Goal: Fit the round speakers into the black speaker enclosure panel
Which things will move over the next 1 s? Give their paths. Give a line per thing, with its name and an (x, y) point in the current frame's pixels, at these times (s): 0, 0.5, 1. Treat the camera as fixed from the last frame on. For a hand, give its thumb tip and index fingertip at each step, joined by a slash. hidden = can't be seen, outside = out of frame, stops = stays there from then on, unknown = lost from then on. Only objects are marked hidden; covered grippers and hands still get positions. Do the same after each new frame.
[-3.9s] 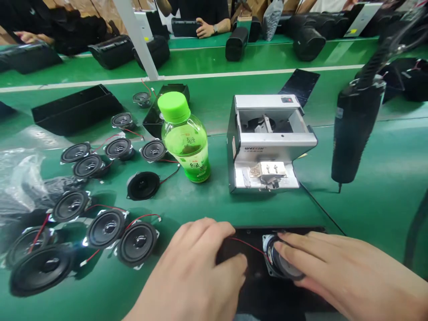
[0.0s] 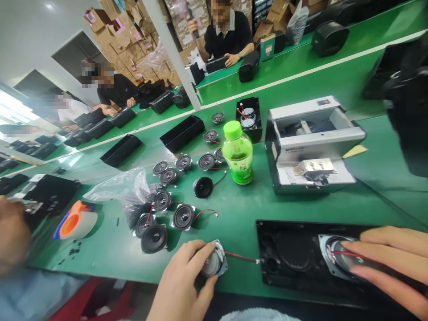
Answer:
round speaker with red wire: (211, 260) (326, 265) (299, 248)
left hand: (205, 272)/(215, 247) (291, 273)/(311, 247) (283, 264)/(299, 234)

